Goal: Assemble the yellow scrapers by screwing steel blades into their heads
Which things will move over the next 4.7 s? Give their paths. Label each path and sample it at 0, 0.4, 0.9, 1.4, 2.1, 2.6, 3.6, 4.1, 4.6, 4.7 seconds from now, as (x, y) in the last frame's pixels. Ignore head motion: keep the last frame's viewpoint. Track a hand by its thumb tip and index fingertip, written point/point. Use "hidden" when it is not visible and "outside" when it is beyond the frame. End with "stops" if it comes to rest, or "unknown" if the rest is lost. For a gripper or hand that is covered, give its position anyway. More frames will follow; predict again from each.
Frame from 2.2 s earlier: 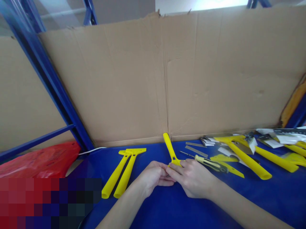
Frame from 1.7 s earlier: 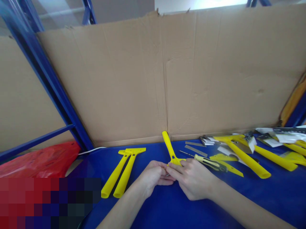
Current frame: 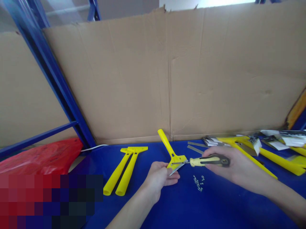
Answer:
yellow and black screwdriver: (205, 162) (206, 162) (204, 162) (201, 160) (199, 163) (199, 166) (199, 161) (197, 166) stops
right hand: (205, 161)/(203, 159) (206, 162)/(204, 160) (206, 159)/(205, 154) (205, 157)/(203, 146) (203, 165)/(198, 148) (203, 165)/(199, 152) (203, 164)/(198, 150) (203, 165)/(198, 150) (204, 170)/(196, 155) (203, 168)/(198, 154)

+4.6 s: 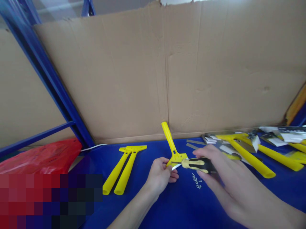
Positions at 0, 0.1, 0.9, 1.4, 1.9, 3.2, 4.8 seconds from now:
right hand: (202, 168)/(194, 153) (201, 166)/(196, 152) (202, 165)/(191, 148) (203, 163)/(195, 144) (205, 164)/(193, 144) (201, 158)/(196, 146) unknown

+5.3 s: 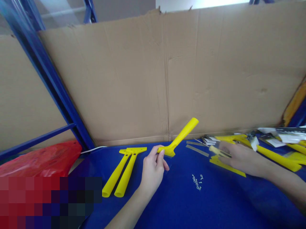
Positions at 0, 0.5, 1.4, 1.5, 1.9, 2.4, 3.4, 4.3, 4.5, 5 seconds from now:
yellow scraper with steel blade: (176, 142) (176, 156) (173, 159) (174, 161) (177, 177) (180, 180) (182, 183) (182, 183) stops
yellow and black screwdriver: (219, 152) (212, 156) (223, 165) stops
left hand: (166, 150)/(167, 149) (158, 141)/(154, 153) (155, 146)/(152, 148) (157, 147)/(153, 149) (165, 152)/(161, 151) (171, 158)/(168, 153) (175, 161)/(171, 155) (175, 161)/(171, 155) (175, 163)/(172, 156) (177, 162)/(173, 156)
right hand: (223, 154)/(224, 154) (218, 160)/(219, 162) (206, 181)/(204, 180) (206, 181)/(204, 183) (210, 182)/(207, 184) (184, 156)/(184, 160) (181, 162)/(183, 164) (181, 165)/(182, 167) (182, 164)/(183, 167) (182, 164)/(183, 160)

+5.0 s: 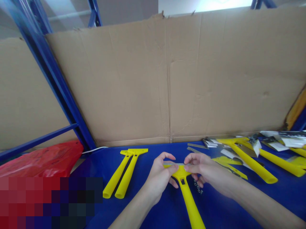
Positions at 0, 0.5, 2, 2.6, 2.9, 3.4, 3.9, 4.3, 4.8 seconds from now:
yellow scraper with steel blade: (185, 188) (193, 180) (169, 157) (170, 159) (170, 159) (173, 160) stops
left hand: (178, 165)/(174, 158) (183, 165)/(183, 162) (181, 166)/(179, 163) (181, 170)/(179, 168) (182, 170)/(181, 168) (187, 173)/(188, 172) (188, 174)/(189, 171) (188, 174)/(188, 172) (188, 172)/(187, 170)
right hand: (183, 166)/(184, 162) (186, 159)/(184, 157) (199, 174)/(201, 177) (206, 183)/(204, 187) (205, 178)/(206, 184) (189, 160)/(190, 165) (185, 163)/(186, 170) stops

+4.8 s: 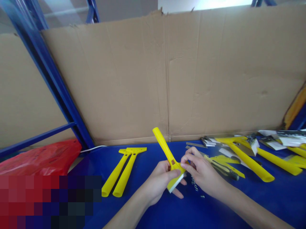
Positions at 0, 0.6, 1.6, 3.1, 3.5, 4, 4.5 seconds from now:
yellow scraper with steel blade: (170, 157) (170, 156) (171, 154) (160, 152) (161, 152) (162, 151) (165, 150)
yellow and black screwdriver: (221, 167) (221, 167) (221, 167) (212, 168) (210, 173) (210, 173) (211, 175)
left hand: (186, 171)/(185, 169) (186, 171)/(185, 168) (187, 169)/(184, 167) (172, 161)/(171, 159) (173, 163)/(173, 160) (175, 163)/(174, 161) (177, 164)/(174, 161)
right hand: (183, 162)/(182, 167) (182, 162)/(182, 163) (181, 165)/(183, 164) (211, 167)/(207, 162) (207, 173)/(204, 170) (207, 171)/(203, 171) (215, 177)/(209, 169)

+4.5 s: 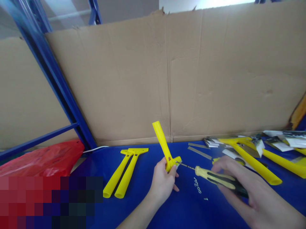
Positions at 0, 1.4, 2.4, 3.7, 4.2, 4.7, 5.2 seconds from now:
yellow and black screwdriver: (215, 178) (213, 172) (215, 173) (214, 176) (216, 176) (216, 176) (214, 178)
right hand: (219, 179)/(213, 171) (221, 178)/(216, 159) (222, 177)/(217, 161) (221, 181)/(218, 162) (222, 176)/(216, 161) (224, 180)/(223, 155) (221, 188)/(214, 162)

